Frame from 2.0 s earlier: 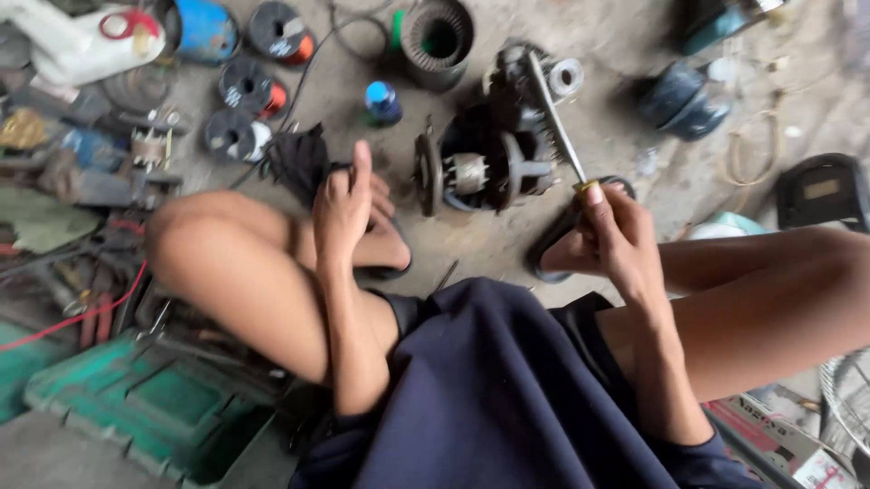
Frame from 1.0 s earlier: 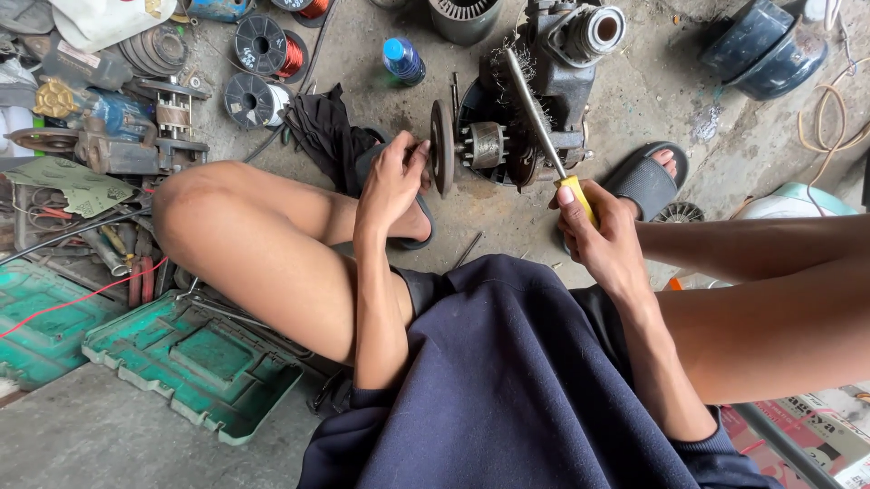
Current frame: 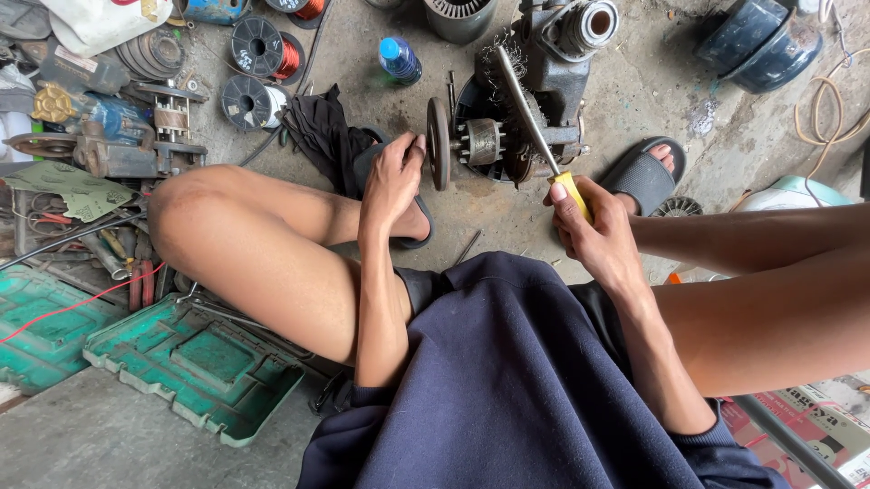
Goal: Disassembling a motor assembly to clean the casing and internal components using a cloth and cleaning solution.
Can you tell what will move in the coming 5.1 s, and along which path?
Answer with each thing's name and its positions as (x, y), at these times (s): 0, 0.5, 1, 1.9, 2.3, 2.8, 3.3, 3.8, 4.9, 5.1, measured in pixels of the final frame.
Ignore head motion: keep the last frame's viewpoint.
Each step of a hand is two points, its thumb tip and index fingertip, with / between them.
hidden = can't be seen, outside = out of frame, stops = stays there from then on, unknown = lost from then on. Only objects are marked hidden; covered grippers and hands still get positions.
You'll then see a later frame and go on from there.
left hand: (418, 144)/(422, 169) (419, 140)/(425, 169) (421, 141)/(428, 168) (429, 134)/(426, 128) (431, 135)/(427, 128) (430, 134)/(428, 130) (432, 134)/(428, 133) (433, 135)/(429, 133) (432, 131)/(430, 131) (429, 128)/(424, 123)

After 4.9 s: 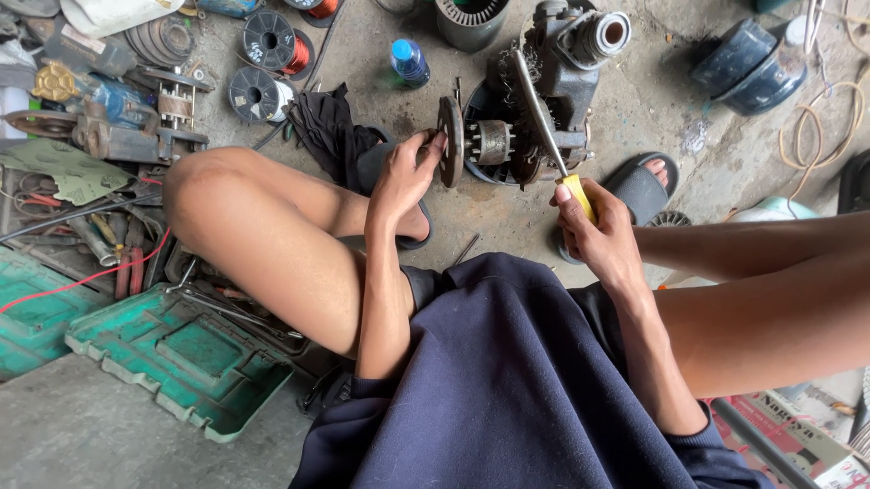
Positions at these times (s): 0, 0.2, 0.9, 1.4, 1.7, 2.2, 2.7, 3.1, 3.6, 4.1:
wire brush with yellow handle: (548, 134) (549, 135) (551, 142) (534, 146) (539, 149) (595, 154) (608, 149) (617, 138) (605, 136) (598, 131)
motor rotor assembly with metal end plates: (495, 141) (498, 143) (492, 138) (504, 128) (507, 128) (520, 135) (524, 129) (524, 119) (512, 130) (520, 131)
left hand: (446, 136)/(441, 137) (442, 134)/(436, 130) (459, 124)/(431, 104) (501, 133)/(452, 87) (490, 103)/(469, 71) (502, 157)/(511, 132) (504, 152)/(515, 117) (506, 124)/(507, 115) (496, 155)/(499, 118) (517, 108)/(513, 102)
right hand: (563, 187)/(555, 204) (567, 189)/(556, 206) (568, 192)/(556, 208) (554, 189)/(535, 202) (554, 194)/(540, 211) (597, 211)/(569, 224) (613, 209)/(584, 214) (620, 198)/(584, 212) (612, 192)/(581, 206) (604, 184)/(583, 203)

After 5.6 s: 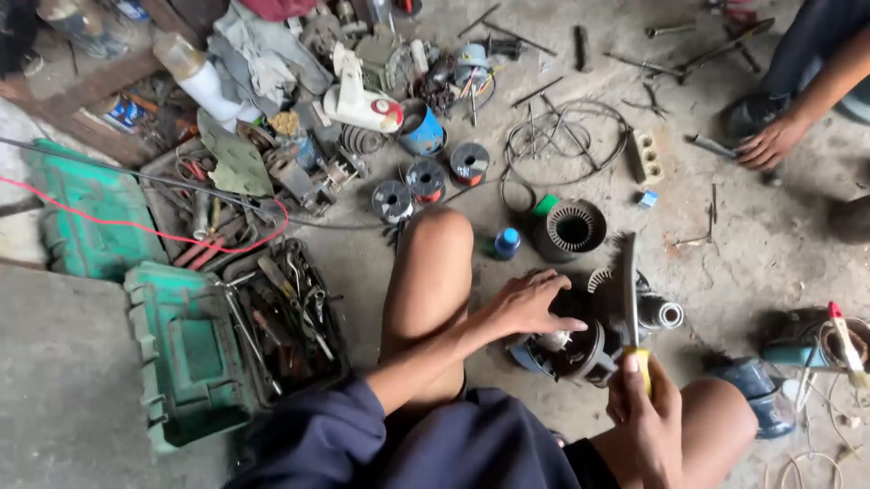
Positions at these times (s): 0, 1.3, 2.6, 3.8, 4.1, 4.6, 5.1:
wire brush with yellow handle: (632, 315) (587, 343) (567, 344) (593, 347) (595, 338) (579, 333) (580, 344)
left hand: (577, 324)/(561, 284) (536, 279)/(537, 288) (542, 280)/(541, 284) (545, 277)/(543, 282) (540, 279)/(541, 285) (541, 276)/(535, 278) (542, 279)/(538, 298)
right hand: (632, 357)/(618, 361) (591, 378)/(566, 397) (572, 378)/(555, 405) (589, 377)/(566, 403) (588, 375)/(565, 400) (575, 370)/(559, 396) (579, 378)/(560, 395)

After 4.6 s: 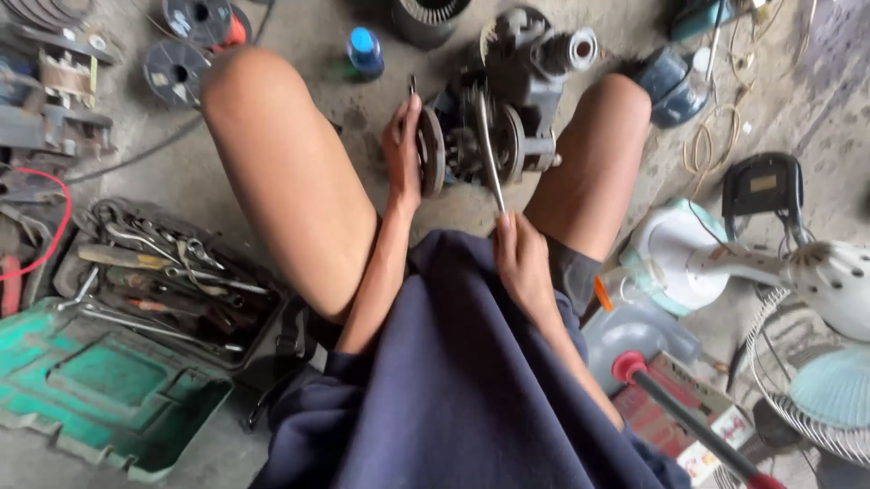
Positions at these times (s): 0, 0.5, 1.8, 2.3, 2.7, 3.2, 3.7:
wire brush with yellow handle: (491, 170) (497, 179) (505, 169) (494, 204) (502, 194) (502, 174) (517, 166)
motor rotor assembly with metal end plates: (469, 147) (472, 163) (471, 178) (474, 162) (473, 169) (472, 169) (470, 176)
left hand: (415, 109)/(412, 110) (418, 120)/(426, 144) (420, 132)/(429, 151) (421, 122)/(429, 136) (422, 127)/(426, 151) (414, 122)/(431, 151) (398, 122)/(432, 141)
right hand: (504, 217)/(499, 250) (511, 220)/(499, 244) (500, 214)/(508, 232) (497, 243)/(513, 254) (494, 236)/(503, 243) (499, 220)/(509, 239) (500, 213)/(516, 237)

